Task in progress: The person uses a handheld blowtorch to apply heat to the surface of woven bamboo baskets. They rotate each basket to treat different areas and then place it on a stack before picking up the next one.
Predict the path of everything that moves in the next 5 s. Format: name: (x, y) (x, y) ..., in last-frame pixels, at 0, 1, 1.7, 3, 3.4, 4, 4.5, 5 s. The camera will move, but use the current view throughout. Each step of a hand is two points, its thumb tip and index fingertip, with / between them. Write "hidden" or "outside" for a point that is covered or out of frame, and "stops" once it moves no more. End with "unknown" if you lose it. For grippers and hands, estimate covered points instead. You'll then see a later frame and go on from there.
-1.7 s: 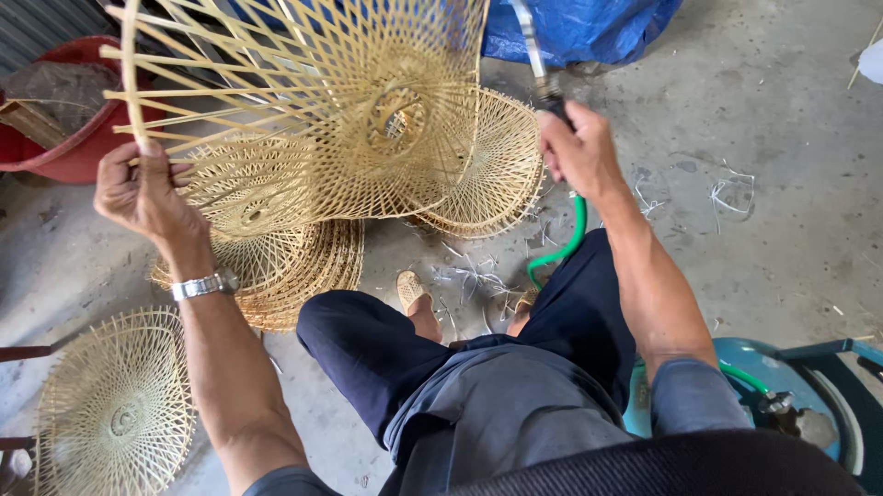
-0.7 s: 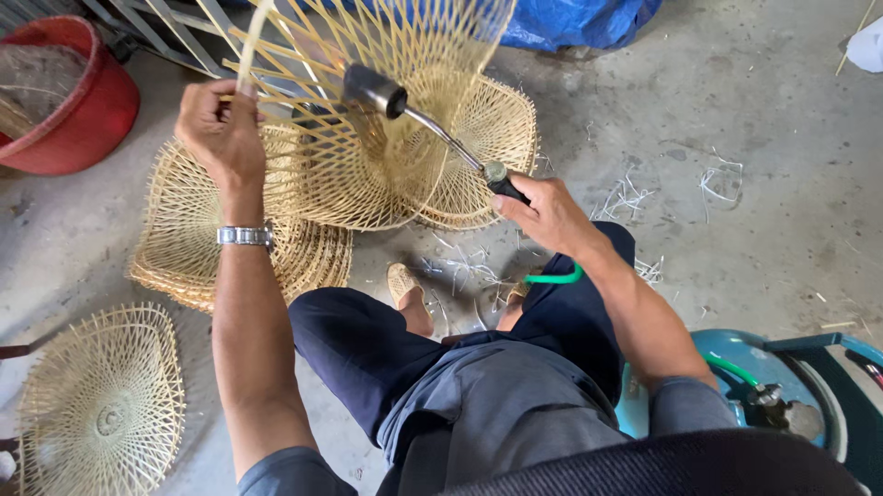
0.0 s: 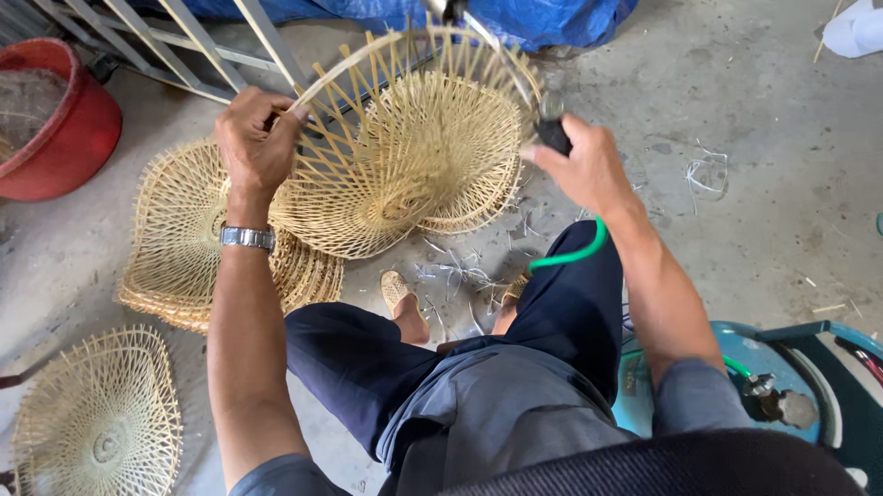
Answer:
gas blowtorch with green hose: (535, 96) (498, 82) (505, 80) (617, 125) (578, 160) (579, 166) (541, 166) (441, 154)
woven bamboo basket: (396, 193) (401, 206) (441, 159) (399, 182) (376, 182) (348, 158) (359, 156) (363, 94)
left hand: (301, 108)/(291, 107) (315, 109)/(299, 98) (527, 174)/(508, 151) (366, 86)/(361, 106) (343, 83)/(323, 93) (261, 91)/(266, 69) (236, 70)/(242, 57) (176, 123)/(184, 106)
right hand: (528, 149)/(551, 146) (502, 135)/(518, 123) (499, 121)/(518, 103) (597, 169)/(603, 158) (563, 201)/(567, 189) (564, 208)/(567, 198) (536, 207)/(535, 209) (456, 197)/(459, 208)

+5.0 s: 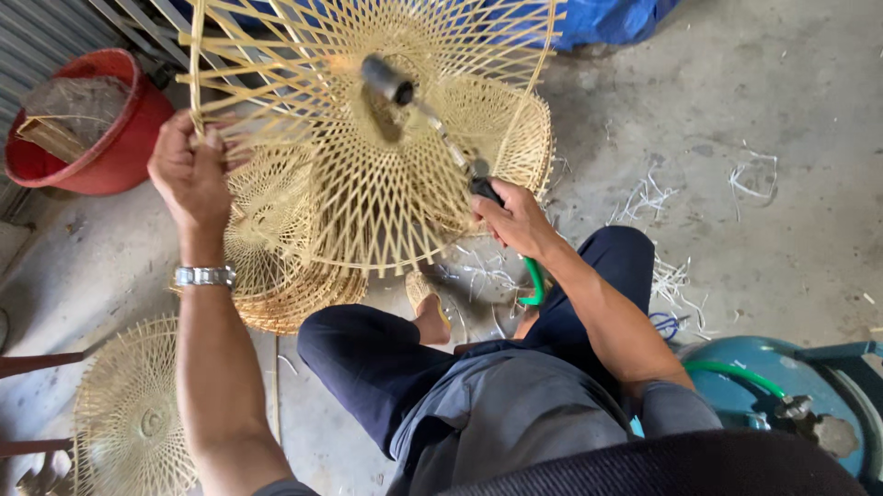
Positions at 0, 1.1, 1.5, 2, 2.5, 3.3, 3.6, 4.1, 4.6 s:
gas blowtorch with green hose: (462, 158) (394, 128) (408, 130) outside (562, 54) (591, 139) (603, 119) (609, 45) (613, 40)
woven bamboo basket: (386, 99) (395, 78) (392, 86) (384, 83) (380, 75) (347, 28) (344, 13) (335, 12) (335, 15)
left hand: (210, 128)/(217, 112) (210, 155)/(210, 133) (210, 161)/(210, 141) (208, 171)/(207, 150) (192, 187)/(182, 169) (138, 193)/(138, 179) (136, 193)/(125, 174) (144, 191)/(138, 177) (130, 188)/(127, 176)
right hand: (475, 202)/(478, 213) (416, 182)/(418, 162) (431, 172)/(444, 165) (478, 47)/(491, 56) (546, 97)/(553, 109) (577, 171)/(580, 180) (588, 150)/(594, 164) (592, 80)/(599, 92) (593, 82)/(598, 91)

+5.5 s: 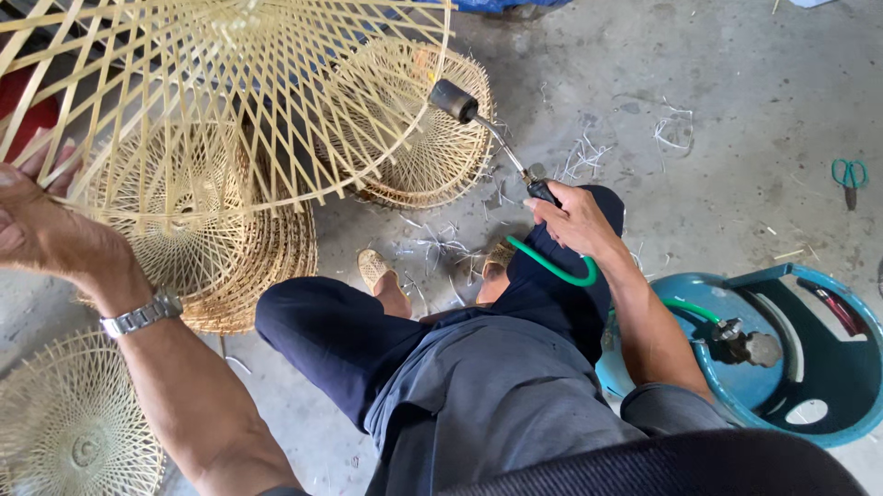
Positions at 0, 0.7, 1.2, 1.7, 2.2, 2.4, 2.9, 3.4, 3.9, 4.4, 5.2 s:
gas blowtorch with green hose: (519, 167) (515, 102) (477, 115) (443, 145) (477, 92) (467, 106) (439, 121) (428, 122) (433, 184) (408, 158) (441, 226)
woven bamboo basket: (241, 25) outside outside outside (365, 23) (368, 26) (385, 25) (387, 7) (361, 15) (366, 26) (311, 63)
left hand: outside/(30, 155) (54, 156)/(48, 137) (108, 152)/(100, 131) (130, 158)/(120, 136) (153, 156)/(147, 139) (157, 156)/(151, 139) (171, 154)/(161, 134) (190, 141)/(184, 125) (152, 109)/(144, 85) (184, 125)/(175, 101) (83, 84)/(47, 54)
right hand: (529, 202)/(540, 212) (512, 142)/(512, 155) (484, 158)/(484, 168) (460, 183)/(465, 193) (485, 145)/(484, 154) (476, 155)/(475, 164) (456, 168)/(453, 173) (448, 167)/(449, 179) (449, 223)/(451, 231) (424, 206)/(426, 214) (462, 256)/(469, 267)

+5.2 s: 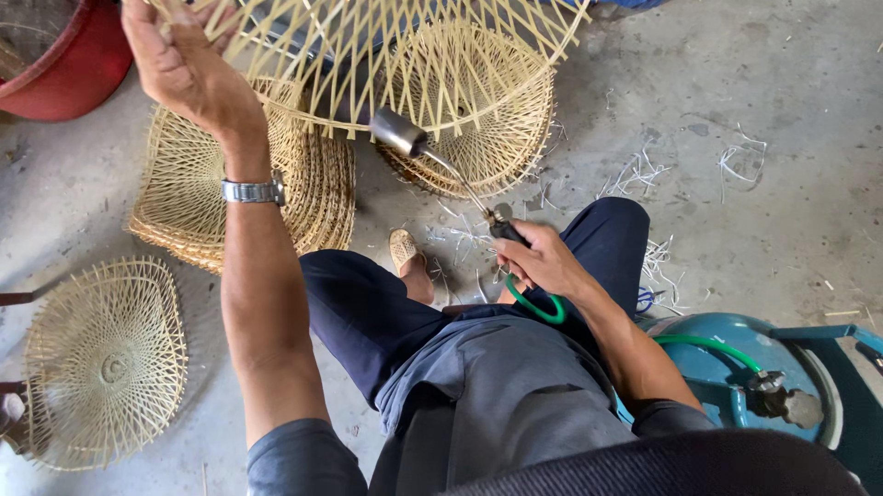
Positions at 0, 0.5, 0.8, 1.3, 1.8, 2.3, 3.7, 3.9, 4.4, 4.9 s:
gas blowtorch with green hose: (483, 208) (561, 199) (534, 149) (602, 131) (497, 89) (623, 122) (553, 120) (551, 125) (543, 142) (531, 147)
woven bamboo basket: (386, 21) (358, 23) (379, 0) outside outside outside (120, 131) (140, 141) (236, 175) (238, 177)
left hand: (166, 7)/outside (119, 13)/outside (153, 25)/outside (163, 51)/(150, 22) (226, 86)/(229, 71) (170, 165)/(158, 150) (78, 243)/(63, 235) (119, 248)/(106, 245) (242, 248)/(242, 264) (262, 215)/(224, 231)
right hand: (499, 241)/(504, 254) (561, 232)/(552, 227) (532, 192)/(531, 198) (587, 159)/(584, 172) (506, 135)/(507, 137) (605, 157)/(602, 165) (548, 154)/(549, 152) (548, 160)/(549, 157) (544, 175)/(548, 182) (535, 179)/(538, 184)

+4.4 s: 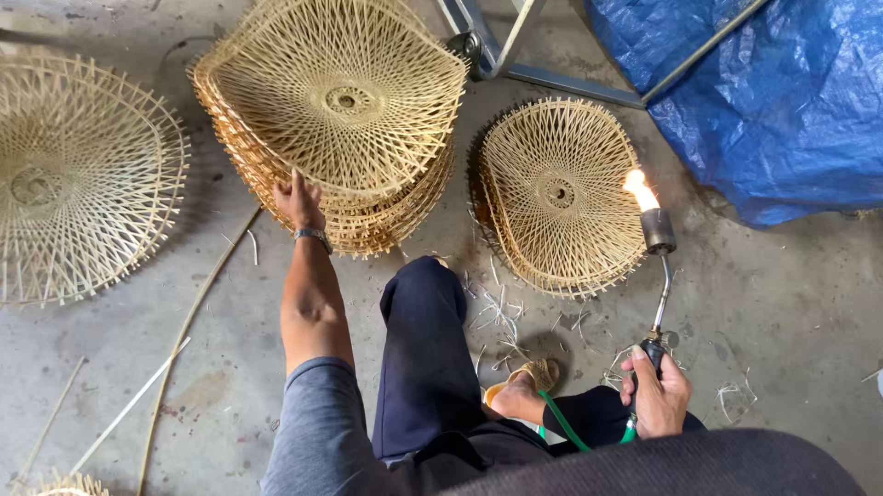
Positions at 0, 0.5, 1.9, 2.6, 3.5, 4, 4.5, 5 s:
gas blowtorch with green hose: (657, 324) (641, 317) (649, 329) (655, 281) (650, 292) (678, 309) (691, 311) (668, 294)
woven bamboo basket: (345, 99) (346, 104) (470, 210) stops
woven bamboo basket: (559, 193) (559, 193) (559, 193) (506, 195) (503, 169) (533, 195) (543, 193) (543, 175)
left hand: (291, 166)/(274, 174) (335, 151)/(287, 136) (354, 307)/(355, 310) (516, 275)/(520, 267) (517, 268)/(521, 246) (530, 286)/(534, 255) (548, 278)/(540, 241) (533, 253)/(531, 241)
right hand: (636, 351)/(633, 358) (624, 345)/(621, 349) (627, 350)/(624, 353) (638, 299)/(634, 300) (641, 317)/(636, 318) (667, 337)/(657, 330) (679, 338)/(670, 330) (649, 321)/(648, 316)

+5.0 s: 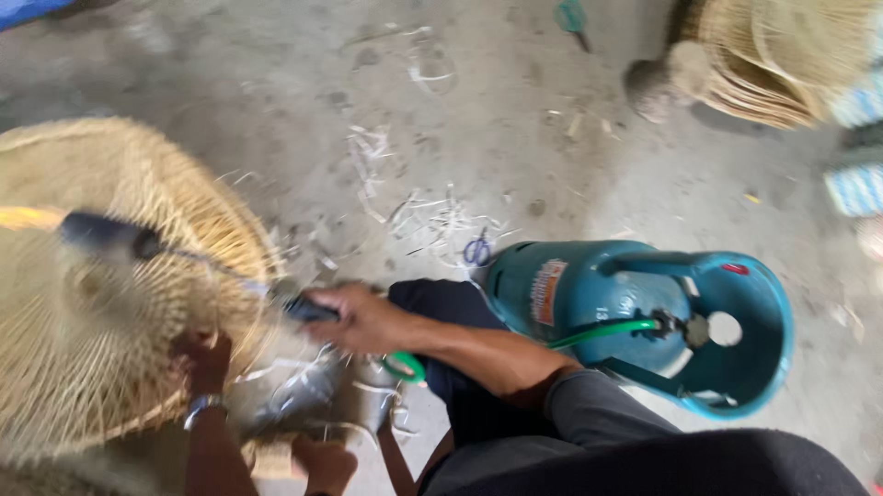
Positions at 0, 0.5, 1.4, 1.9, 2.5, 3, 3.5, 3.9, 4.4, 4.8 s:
gas blowtorch with green hose: (265, 291) (307, 273) (243, 430) outside outside (213, 440) (277, 403) (242, 435) (236, 448) (151, 450)
woven bamboo basket: (90, 287) outside outside outside outside outside outside outside outside outside
left hand: (228, 329)/(207, 332) outside unknown
right hand: (305, 337)/(301, 322) (326, 321)/(328, 318) (304, 456)/(321, 437) outside outside (277, 459)/(294, 443) (310, 427)/(326, 419) (295, 455)/(318, 443) (295, 462)/(319, 446) (241, 473)/(264, 433)

